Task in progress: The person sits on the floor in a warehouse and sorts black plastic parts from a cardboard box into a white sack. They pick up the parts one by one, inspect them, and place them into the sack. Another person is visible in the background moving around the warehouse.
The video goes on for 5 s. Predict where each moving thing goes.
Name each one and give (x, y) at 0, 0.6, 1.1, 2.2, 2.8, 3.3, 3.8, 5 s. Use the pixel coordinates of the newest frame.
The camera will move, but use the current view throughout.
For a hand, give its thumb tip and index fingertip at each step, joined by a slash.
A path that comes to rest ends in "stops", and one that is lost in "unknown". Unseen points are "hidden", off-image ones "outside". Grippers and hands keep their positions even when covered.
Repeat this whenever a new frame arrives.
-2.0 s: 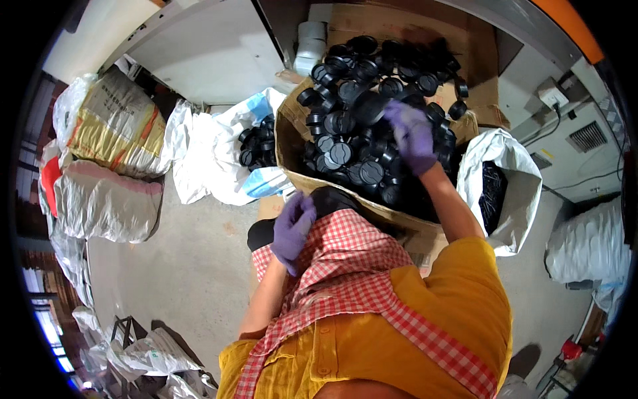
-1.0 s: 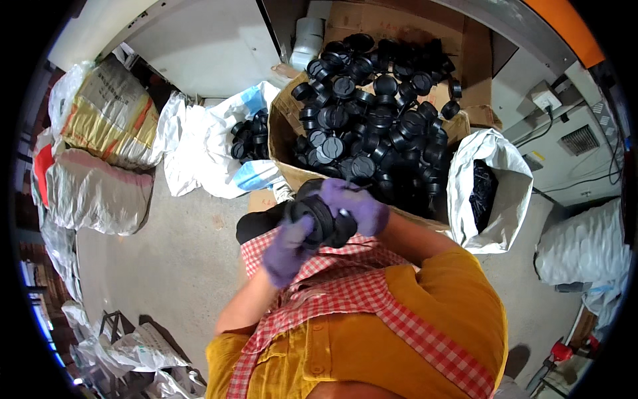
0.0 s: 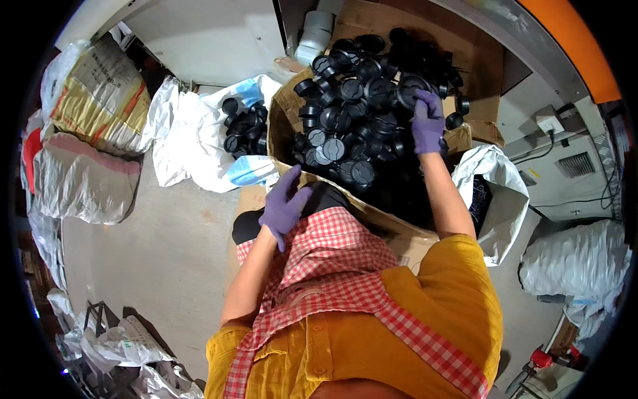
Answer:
black plastic cap pair: (399, 92) (312, 214) (348, 282) (270, 183) hidden hidden hidden hidden
black plastic cap pair: hidden hidden hidden (412, 130) (391, 138) (318, 247) (355, 266) (299, 215)
left hand: (308, 194)/(294, 166) (317, 229)/(316, 205) (315, 289)/(335, 283) (268, 190)/(274, 163) (320, 200)/(318, 182) (308, 234)/(328, 218) (330, 276)/(341, 265) (292, 223)/(295, 197)
right hand: (417, 104)/(415, 95) (334, 223)/(325, 197) (361, 280)/(360, 281) (407, 138)/(407, 136) (388, 154)/(397, 142) (346, 243)/(338, 225) (378, 277)/(372, 275) (356, 181)/(351, 179)

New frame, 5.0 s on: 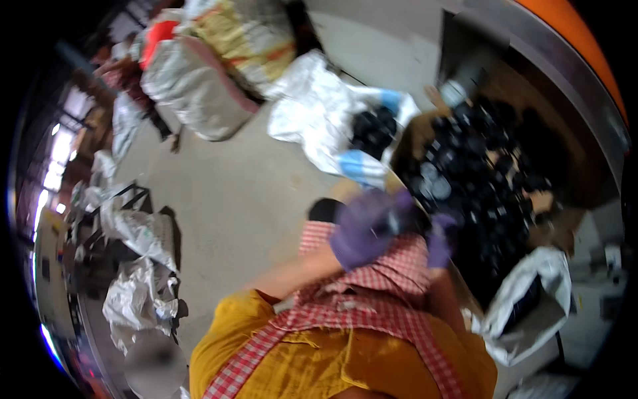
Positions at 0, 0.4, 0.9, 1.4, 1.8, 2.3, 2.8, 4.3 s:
black plastic cap pair: hidden hidden hidden hidden hidden hidden (494, 211) (411, 304)
bunch of black plastic sprues: (446, 229) (427, 242) (429, 241) (428, 240) (462, 241) (539, 290) hidden hidden
left hand: (388, 222)/(406, 201) (361, 147)/(343, 132) (353, 223)/(352, 223) (349, 233)/(350, 229) (363, 215)/(363, 209) (361, 215)/(363, 207) (365, 235)/(368, 224) (371, 287)/(386, 287)
right hand: (444, 223)/(441, 220) (416, 235)/(415, 230) (417, 236)/(417, 228) (415, 235)/(417, 229) (453, 231)/(457, 231) (539, 284)/(550, 280) (493, 214)/(499, 212) (419, 323)/(416, 322)

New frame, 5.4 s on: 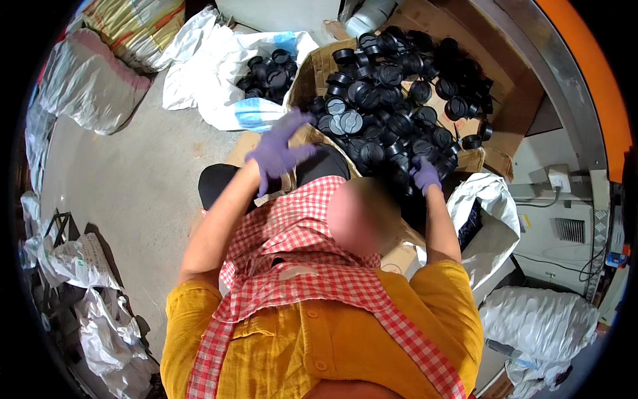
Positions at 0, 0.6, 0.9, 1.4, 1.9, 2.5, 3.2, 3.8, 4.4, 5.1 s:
black plastic cap pair: (419, 162) (345, 205) (336, 263) (330, 201) hidden hidden hidden hidden hidden hidden
left hand: (310, 151)/(306, 118) (341, 203)/(352, 187) (299, 259)/(313, 250) (327, 198)/(338, 175) (254, 82)/(203, 39) unknown
right hand: (410, 166)/(413, 160) (365, 208)/(366, 195) (359, 270)/(360, 263) (348, 164)/(345, 151) (388, 119)/(386, 110) (335, 107)/(330, 104) outside (140, 66)/(136, 60) (153, 58)/(145, 47) (250, 0)/outside

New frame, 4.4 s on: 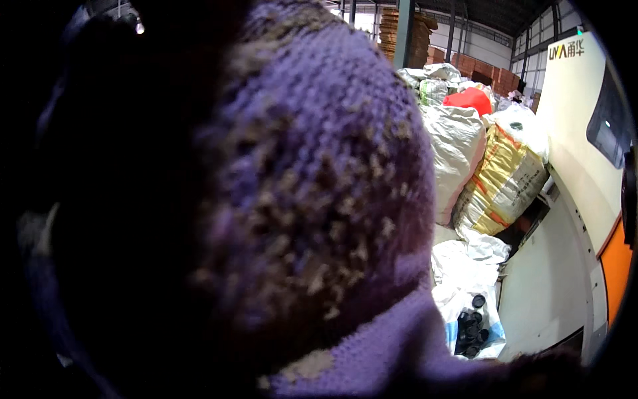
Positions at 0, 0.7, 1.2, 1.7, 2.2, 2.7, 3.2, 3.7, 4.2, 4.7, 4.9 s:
black plastic cap pair: hidden hidden hidden hidden hidden (425, 351) (380, 390) (392, 385) (416, 353) outside (480, 340)
left hand: (306, 264)/(276, 234) (355, 249)/(315, 219) (410, 325)/(424, 312) (406, 347)/(418, 339) (445, 389)/(463, 360) (406, 376)/(423, 366) (379, 386)/(386, 392) (387, 384)/(400, 383) (421, 351)/(432, 354) outside (474, 341)/(497, 331)
right hand: (532, 322)/(534, 311) (544, 339)/(549, 326) outside outside (423, 371)/(428, 356) (427, 394)/(435, 381) outside/(407, 389) (390, 397)/(401, 395) outside outside outside

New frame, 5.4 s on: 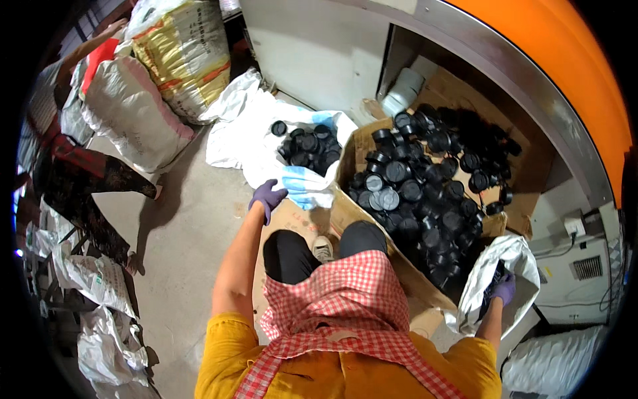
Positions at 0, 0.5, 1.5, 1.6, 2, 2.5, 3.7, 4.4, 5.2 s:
black plastic cap pair: hidden hidden hidden hidden (415, 242) (345, 296) (357, 275) hidden hidden
black plastic cap pair: hidden hidden hidden hidden hidden hidden hidden (430, 214) (356, 307)
left hand: (287, 192)/(275, 182) (291, 174)/(277, 165) (270, 217)/(271, 212) (260, 225)/(261, 218) (366, 249)/(372, 237) (345, 292)/(360, 276) (345, 278)/(359, 256) (377, 245)/(376, 227) (332, 307)/(352, 303)
right hand: (506, 276)/(508, 273) (439, 242)/(437, 239) (389, 234)/(396, 221) (393, 236)/(399, 224) (442, 234)/(462, 224) (363, 290)/(359, 276) (396, 227)/(395, 219) (399, 236)/(398, 228) (362, 317)/(353, 304)

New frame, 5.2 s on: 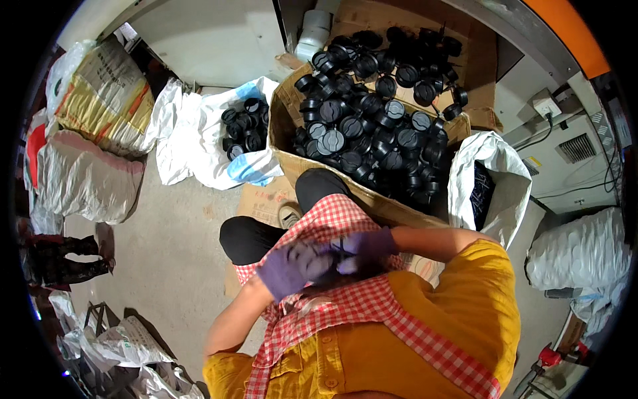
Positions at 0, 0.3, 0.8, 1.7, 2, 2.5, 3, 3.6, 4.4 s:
black plastic cap pair: (334, 261) (287, 272) (327, 223) hidden hidden hidden hidden hidden hidden
black plastic cap pair: hidden hidden hidden (388, 146) (402, 115) (391, 139) (385, 135) (384, 136) (380, 139)
left hand: (308, 270)/(325, 259) (287, 290)/(302, 279) (324, 227)/(322, 202) (322, 212)/(313, 190) (249, 292)/(235, 272) (232, 371)/(181, 365) (226, 396)/(159, 384) outside/(141, 382) unknown
right hand: (345, 269)/(331, 259) (376, 261)/(376, 259) (329, 190)/(319, 180) (397, 156)/(387, 147) (416, 127)/(417, 118) (400, 156)/(397, 151) (395, 151)/(391, 142) (393, 154)/(389, 145) (389, 154)/(385, 142)

